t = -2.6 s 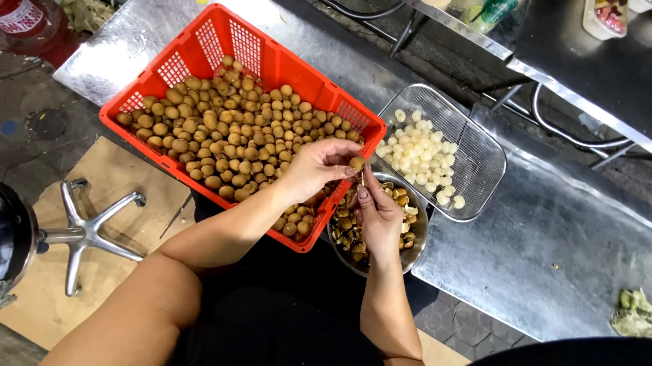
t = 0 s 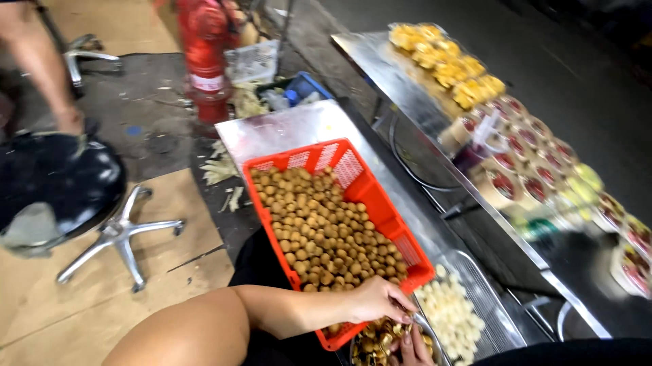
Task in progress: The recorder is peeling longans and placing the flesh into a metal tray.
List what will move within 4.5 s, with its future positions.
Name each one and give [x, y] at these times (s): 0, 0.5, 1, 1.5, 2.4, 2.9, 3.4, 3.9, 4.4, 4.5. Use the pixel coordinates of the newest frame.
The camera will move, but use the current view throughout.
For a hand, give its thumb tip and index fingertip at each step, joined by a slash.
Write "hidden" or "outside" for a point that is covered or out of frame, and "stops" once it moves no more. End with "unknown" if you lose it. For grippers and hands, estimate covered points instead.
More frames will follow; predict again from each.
small metal paring knife: hidden hidden hidden hidden [424, 338] [416, 336] [409, 334] [400, 302] [408, 348] [409, 347]
longan: [411, 316] [417, 328] [421, 338] [426, 346] [427, 322] [477, 314] hidden hidden hidden hidden
longan: hidden hidden hidden hidden hidden hidden hidden [400, 281] [426, 309] [427, 308]
left hand: [407, 320]/[415, 310] [415, 327]/[421, 324] [420, 337]/[421, 335] [422, 342]/[424, 339] [424, 322]/[432, 316] [474, 323]/[481, 321] [362, 239]/[367, 234] [395, 288]/[406, 278] [421, 309]/[431, 301] [422, 312]/[433, 294]
right hand: [407, 338]/[409, 322] [414, 343]/[414, 333] [419, 351]/[421, 340] [416, 347]/[416, 345] [419, 341]/[432, 326] [426, 357]/[445, 346] [406, 342]/[416, 327] [396, 307]/[405, 288] [426, 330]/[433, 314] [435, 345]/[444, 331]

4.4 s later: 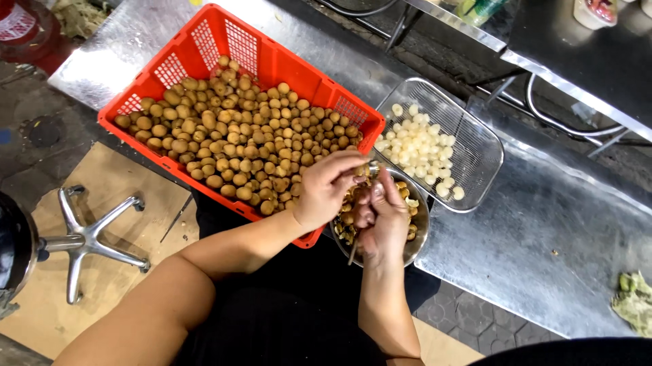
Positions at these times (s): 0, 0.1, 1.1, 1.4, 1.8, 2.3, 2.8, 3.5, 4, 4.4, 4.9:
small metal paring knife: [365, 211] [365, 210] [373, 198] [382, 194] [374, 193] hidden hidden [379, 181] [374, 185] [371, 187] [368, 189]
longan: [362, 170] [364, 167] [369, 184] [367, 173] [371, 182] [369, 187] [364, 158] [368, 171] hidden hidden hidden
left hand: [357, 172]/[362, 159] [361, 174]/[365, 148] [366, 190]/[370, 186] [357, 174]/[369, 164] [366, 179]/[373, 177] [362, 188]/[369, 178] [357, 160]/[364, 153] [370, 172]/[374, 151] [418, 133]/[436, 104] [285, 137]/[295, 137] [314, 133]/[323, 121]
right hand: [375, 187]/[377, 166] [390, 194]/[397, 174] [371, 203]/[377, 183] [382, 204]/[385, 185] [372, 198]/[378, 185] [374, 198]/[375, 189] [385, 189]/[397, 191] [378, 188]/[384, 169] [401, 204]/[411, 186] [382, 198]/[390, 178] [363, 199]/[369, 176]

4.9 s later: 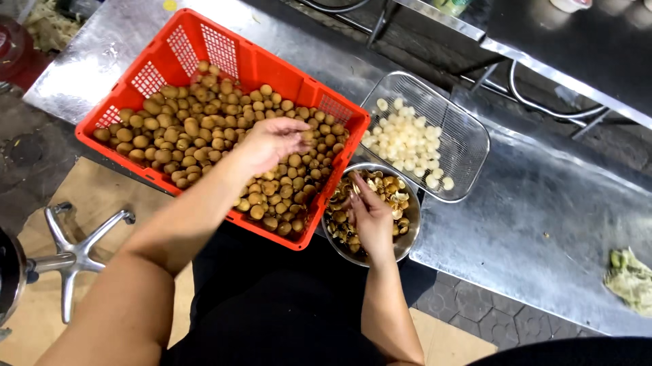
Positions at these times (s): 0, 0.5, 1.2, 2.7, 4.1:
small metal paring knife: [356, 189] [351, 187] [369, 247] hidden hidden
longan: [307, 136] [344, 166] [364, 179] [370, 196] [382, 168]
left hand: [299, 136]/[308, 124] [345, 177]/[350, 158] [358, 187]/[369, 172] [364, 194]/[372, 188] [377, 176]/[377, 176]
right hand: [352, 199]/[356, 175] [349, 192]/[355, 170] [391, 201]/[397, 184] [366, 203]/[368, 200] [386, 228]/[393, 221]

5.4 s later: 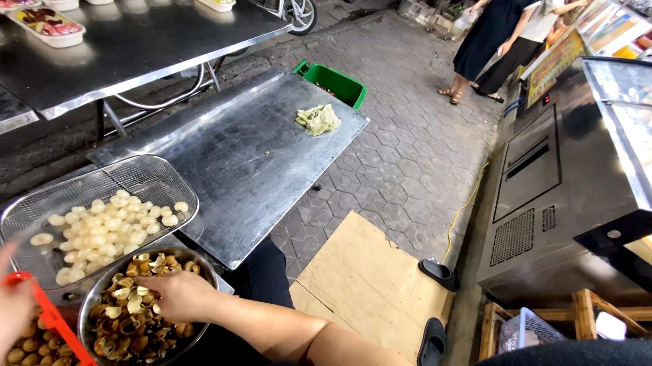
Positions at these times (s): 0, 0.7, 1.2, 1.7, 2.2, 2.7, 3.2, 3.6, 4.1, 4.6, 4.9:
small metal paring knife: hidden hidden hidden [120, 294] [168, 317] [138, 285] [141, 287] [143, 289] [184, 287] [191, 284] [195, 282]
longan: hidden hidden [80, 293] [91, 289] [107, 277] [112, 282] [109, 293] [124, 280] [134, 300] [131, 293] [103, 298]
right hand: [155, 304]/[139, 276] [148, 304]/[123, 293] [107, 306]/[90, 285] [126, 299]/[107, 283] [139, 276]/[125, 261] [138, 291]/[122, 274] [161, 282]/[145, 267] [146, 286]/[133, 279] [143, 299]/[140, 299] [137, 303]/[145, 301] [138, 300]/[137, 283]

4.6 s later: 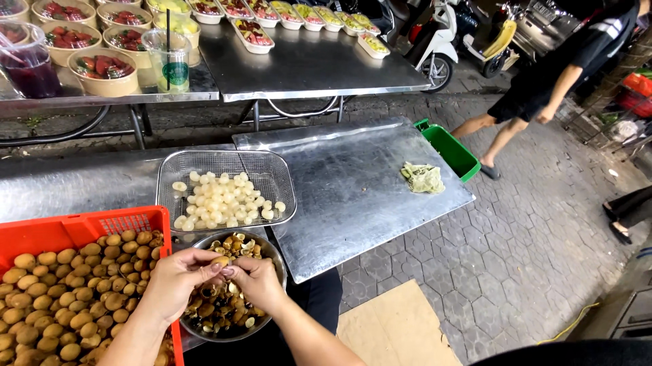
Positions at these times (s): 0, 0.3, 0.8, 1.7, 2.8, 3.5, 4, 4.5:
small metal paring knife: [267, 279] [270, 279] [226, 259] [232, 268] [249, 306] hidden hidden hidden
longan: [221, 262] [199, 255] [215, 254] [215, 274] [219, 269] hidden hidden hidden
left hand: [215, 265]/[221, 257] [199, 262]/[200, 246] [211, 260]/[213, 246] [210, 280]/[218, 258] [215, 267]/[221, 261] [203, 209]/[213, 181] [70, 271]/[65, 249] [51, 250]/[48, 242]
right hand: [222, 273]/[226, 274] [225, 272]/[229, 256] [224, 265]/[218, 246] [230, 270]/[225, 261] [235, 275]/[226, 260] [237, 287]/[239, 260] [224, 282]/[224, 257] [231, 278]/[229, 259]

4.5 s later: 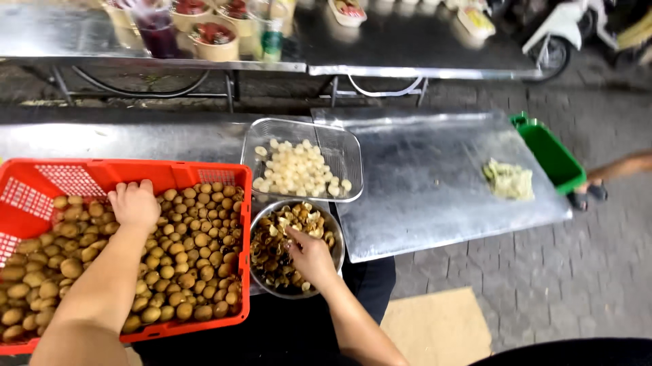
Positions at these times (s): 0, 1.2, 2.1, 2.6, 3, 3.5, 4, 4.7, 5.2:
small metal paring knife: hidden hidden hidden hidden hidden [285, 240] [284, 236] [283, 231] [293, 219]
longan: hidden [257, 226] [263, 229] [276, 239] [266, 229] [275, 229] [274, 232] [270, 219] [283, 222]
left hand: [147, 199]/[145, 192] [262, 231]/[259, 213] [260, 231]/[268, 218] [270, 238]/[275, 236] [265, 235]/[270, 222] [274, 226]/[277, 223] [272, 231]/[274, 225] [267, 226]/[269, 210] [282, 222]/[280, 200]
right hand: [287, 246]/[286, 228] [280, 237]/[271, 221] [296, 241]/[295, 224] [281, 247]/[274, 231] [287, 244]/[282, 226] [284, 241]/[284, 235] [286, 240]/[284, 233] [281, 236]/[279, 216] [294, 224]/[291, 210]

